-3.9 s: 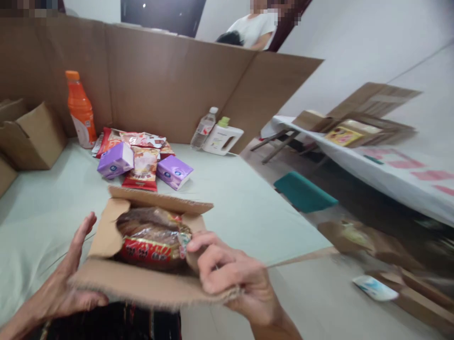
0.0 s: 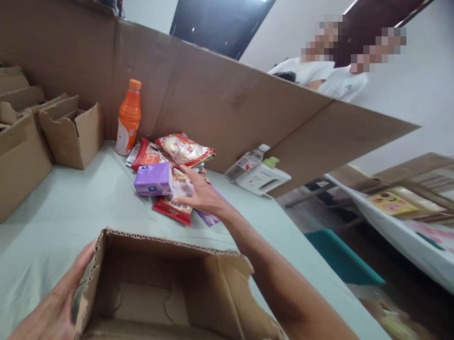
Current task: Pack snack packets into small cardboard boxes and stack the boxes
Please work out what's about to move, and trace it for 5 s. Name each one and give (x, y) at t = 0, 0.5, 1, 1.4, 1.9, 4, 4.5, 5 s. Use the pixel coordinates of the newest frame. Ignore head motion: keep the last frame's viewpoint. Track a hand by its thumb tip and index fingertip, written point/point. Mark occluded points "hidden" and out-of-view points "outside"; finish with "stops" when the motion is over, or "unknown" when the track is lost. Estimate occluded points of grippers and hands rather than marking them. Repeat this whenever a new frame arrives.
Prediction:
small cardboard box: hidden (180, 294) (158, 291) (165, 317) (165, 283) hidden (164, 278) (160, 295)
purple tissue pack: (153, 179) (202, 174) (244, 287) (169, 325) (135, 296) (136, 283) stops
purple tissue pack: (209, 216) (209, 216) (209, 216) (209, 216) (209, 216) (249, 250) (247, 248) (232, 256)
right hand: (172, 200)/(176, 167) (208, 174)/(197, 158) (280, 257)/(216, 240) (169, 315)/(180, 245) (147, 296)/(149, 261) (249, 221)/(245, 222) (258, 256)/(248, 228) unknown

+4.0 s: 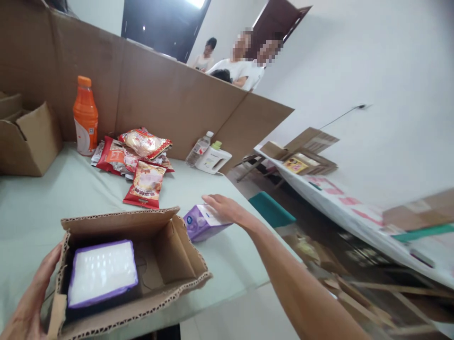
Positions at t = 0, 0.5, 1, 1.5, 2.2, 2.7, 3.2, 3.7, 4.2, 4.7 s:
small cardboard box: hidden (135, 264) (130, 278) (137, 267) (133, 280) (133, 276) (132, 265) (130, 265) (133, 270) (126, 269)
purple tissue pack: (206, 222) (204, 220) (189, 228) (160, 245) (156, 268) (150, 258) (148, 255) (148, 255) hidden hidden
right hand: (201, 198)/(201, 200) (211, 224)/(202, 204) unknown

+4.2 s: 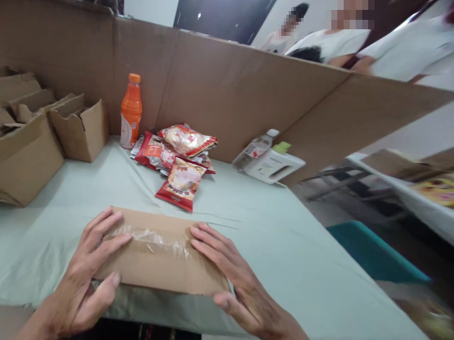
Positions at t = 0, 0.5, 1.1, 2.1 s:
small cardboard box: (162, 253) (140, 251) (102, 218) (282, 259)
left hand: (112, 266)/(131, 237) (115, 282)/(126, 246) (70, 251)/(76, 225) (179, 262)/(200, 246)
right hand: (210, 307)/(190, 246) (199, 272)/(187, 231) (147, 227)/(147, 209) (284, 323)/(288, 239)

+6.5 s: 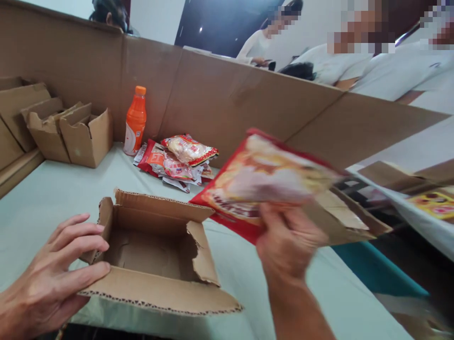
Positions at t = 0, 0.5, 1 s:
small cardboard box: (156, 250) (151, 260) (152, 259)
red and cream snack packet: (190, 223) (143, 234) (150, 234)
left hand: (79, 268)/(108, 272) (85, 263)/(106, 267) (87, 260)/(108, 266)

